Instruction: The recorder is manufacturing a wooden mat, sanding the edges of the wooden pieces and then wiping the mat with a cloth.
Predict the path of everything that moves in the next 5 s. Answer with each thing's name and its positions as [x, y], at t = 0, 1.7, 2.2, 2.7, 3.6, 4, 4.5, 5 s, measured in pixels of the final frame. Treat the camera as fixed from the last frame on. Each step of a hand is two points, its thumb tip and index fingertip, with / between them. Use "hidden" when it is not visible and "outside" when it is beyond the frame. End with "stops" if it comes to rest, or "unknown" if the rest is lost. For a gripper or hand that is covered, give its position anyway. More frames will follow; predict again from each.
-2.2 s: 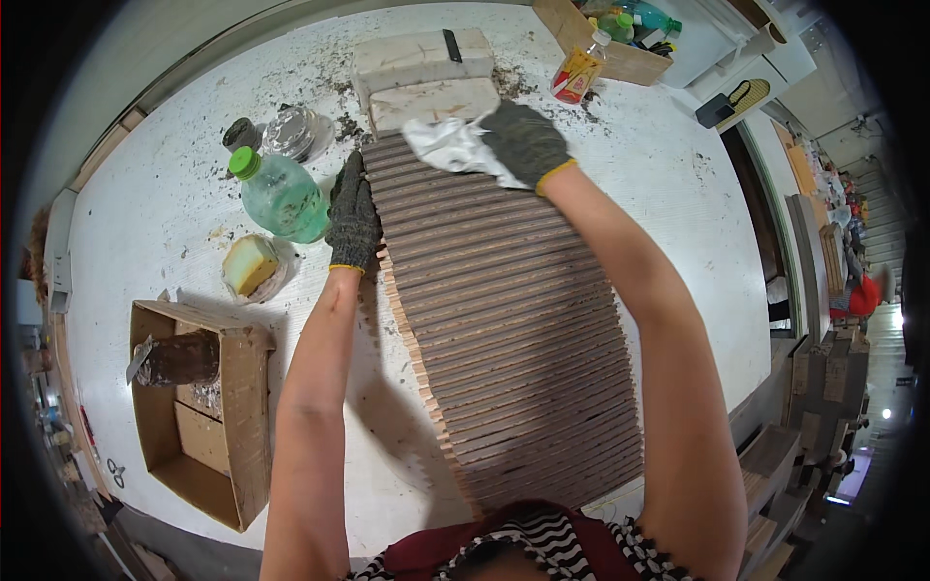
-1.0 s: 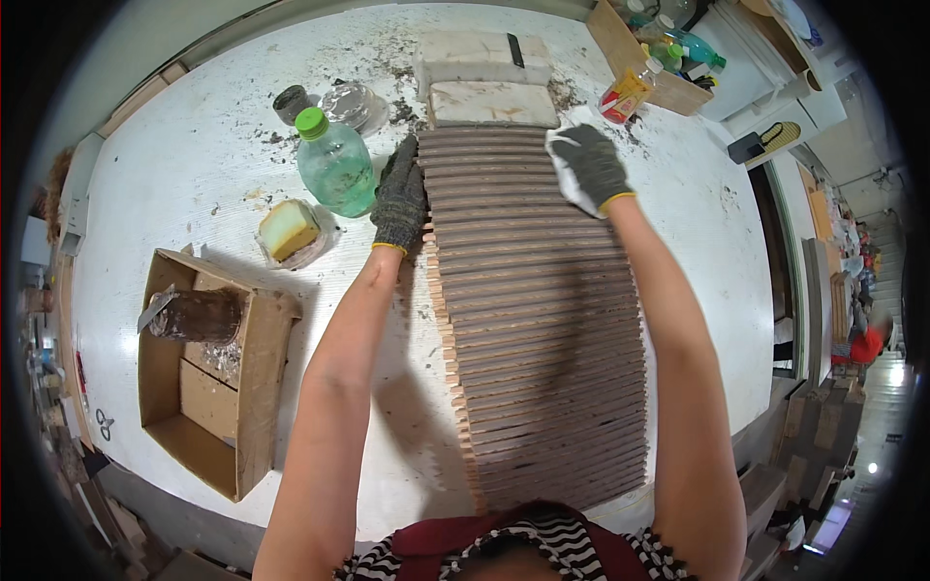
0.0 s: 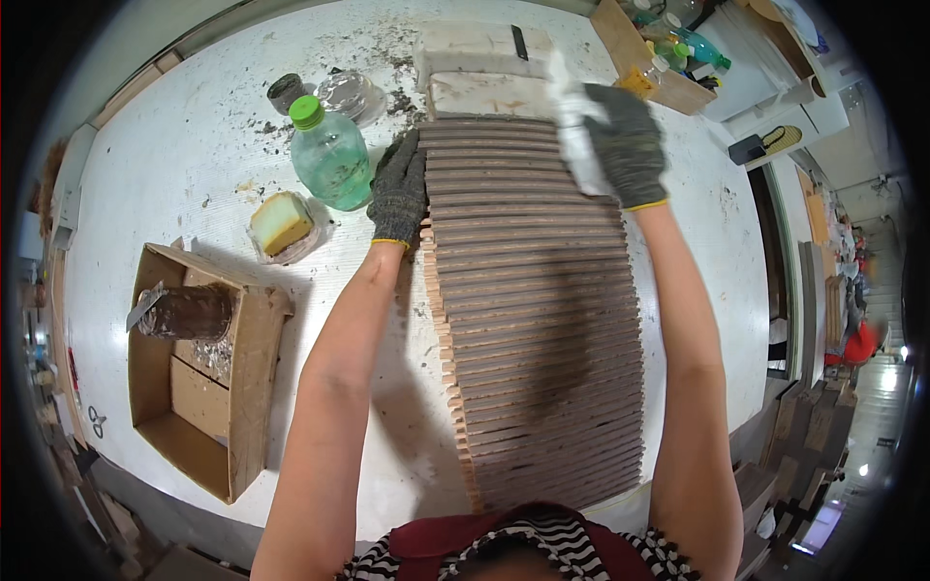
white cloth: [578, 128] [598, 180] [422, 173] [519, 164] [571, 181] [530, 197] [626, 185] [500, 263]
left hand: [418, 156]/[412, 134] [426, 175]/[412, 146] [416, 183]/[406, 168] [415, 175]/[407, 147] [441, 210]/[443, 172] [451, 210]/[454, 175] [445, 203]/[444, 166] [451, 246]/[452, 227]
right hand: [580, 119]/[580, 95] [551, 168]/[556, 145] [436, 156]/[426, 123] [558, 194]/[559, 155] [567, 193]/[577, 177] [510, 192]/[517, 158] [642, 206]/[644, 197] [477, 273]/[485, 230]

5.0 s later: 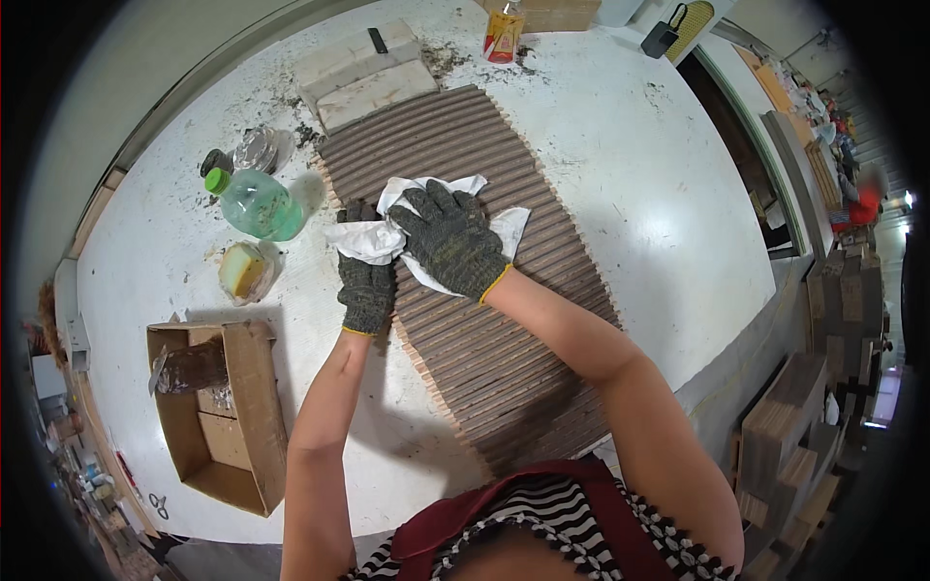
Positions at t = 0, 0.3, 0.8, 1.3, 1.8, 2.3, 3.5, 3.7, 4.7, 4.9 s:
white cloth: [424, 232] [485, 175] [521, 212] [388, 294] [509, 225] [487, 238] [469, 310] [588, 291] [602, 333] [552, 329]
left hand: [387, 236]/[383, 219] [382, 243]/[372, 210] [369, 262]/[348, 233] [372, 292]/[380, 272] [394, 307]/[383, 279] [389, 307]/[362, 281] [343, 302]/[343, 269] [394, 334]/[376, 298] [412, 400]/[396, 356] [436, 386]/[405, 355]
right hand: [408, 248]/[399, 209] [501, 187]/[499, 152] [535, 219]/[541, 185] [365, 312]/[362, 276] [513, 244]/[533, 200] [491, 234]/[500, 215] [476, 326]/[470, 300] [581, 293]/[585, 260] [586, 350]/[600, 313] [539, 345]/[568, 299]

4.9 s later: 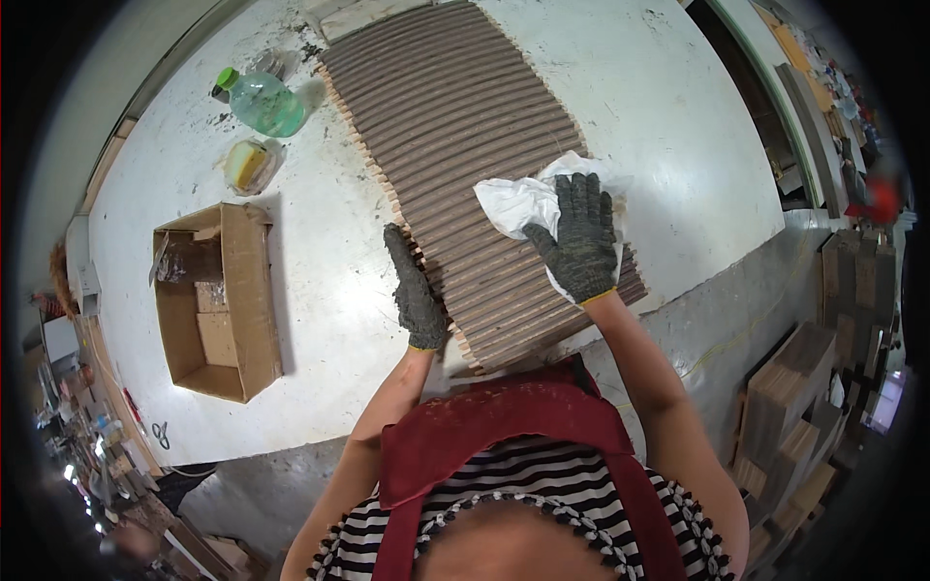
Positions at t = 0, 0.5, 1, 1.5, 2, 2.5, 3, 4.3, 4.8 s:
white cloth: [541, 211] [434, 264] [496, 269] [565, 224] [642, 182] [632, 195] [549, 228] [511, 263] [637, 211]
left hand: [423, 264]/[392, 232] [417, 273]/[392, 256] [511, 363]/[480, 295] [500, 360]/[474, 297] [448, 295]/[415, 270] [482, 303]/[425, 258] [505, 348]/[488, 265] [502, 356]/[493, 278] [501, 343]/[484, 260]
right hand: [528, 227]/[556, 181] [438, 288]/[435, 273] [463, 298]/[462, 254] [558, 237]/[561, 201] [650, 188]/[645, 175] [641, 179]/[637, 165] [536, 245]/[539, 203] [520, 273]/[522, 237] [649, 207]/[655, 191]

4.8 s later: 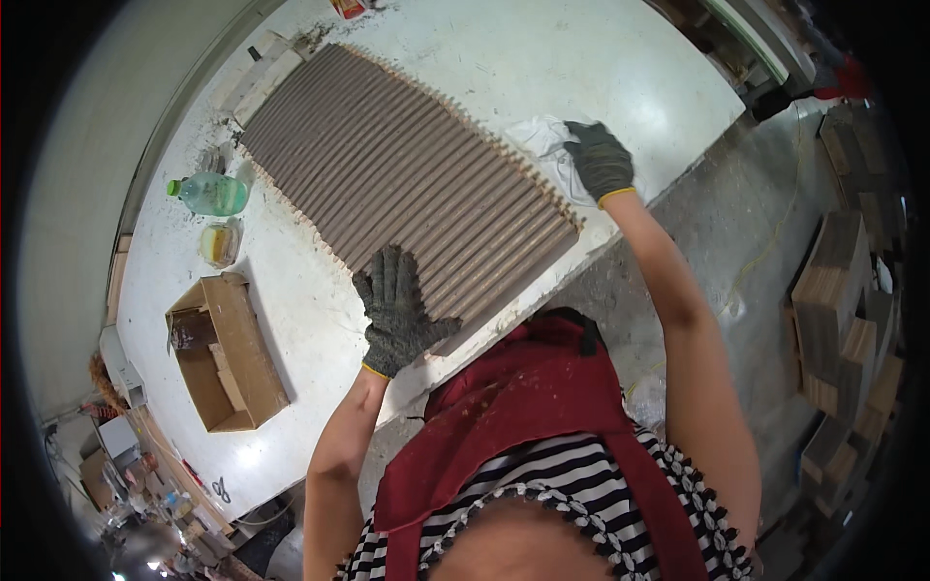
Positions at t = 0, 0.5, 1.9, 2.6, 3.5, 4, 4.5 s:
white cloth: [555, 153] [444, 273] [565, 190] [394, 353] [367, 332] [443, 277] [534, 191]
left hand: [457, 325]/[405, 254] [462, 341]/[428, 286] [461, 337]/[383, 310] [465, 342]/[390, 312] [458, 343]/[418, 311] [461, 340]/[395, 306] [461, 333]/[385, 300]
right hand: [563, 143]/[566, 125] [451, 294]/[438, 255] [569, 205]/[583, 161] [390, 371]/[380, 348] [379, 351]/[354, 333] [478, 287]/[453, 268] [544, 207]/[538, 176]

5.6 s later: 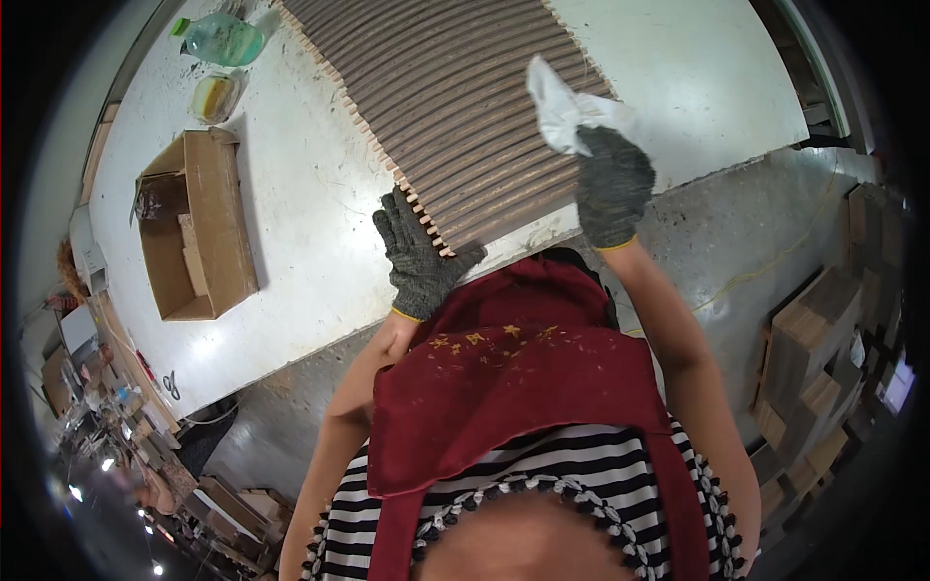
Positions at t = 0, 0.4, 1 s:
white cloth: [570, 113] [407, 247] [542, 78]
left hand: [479, 251]/[407, 191] [459, 246]/[414, 197] [388, 154]/[357, 131]
right hand: [576, 160]/[570, 137] [394, 283]/[372, 264] [532, 95]/[543, 70]

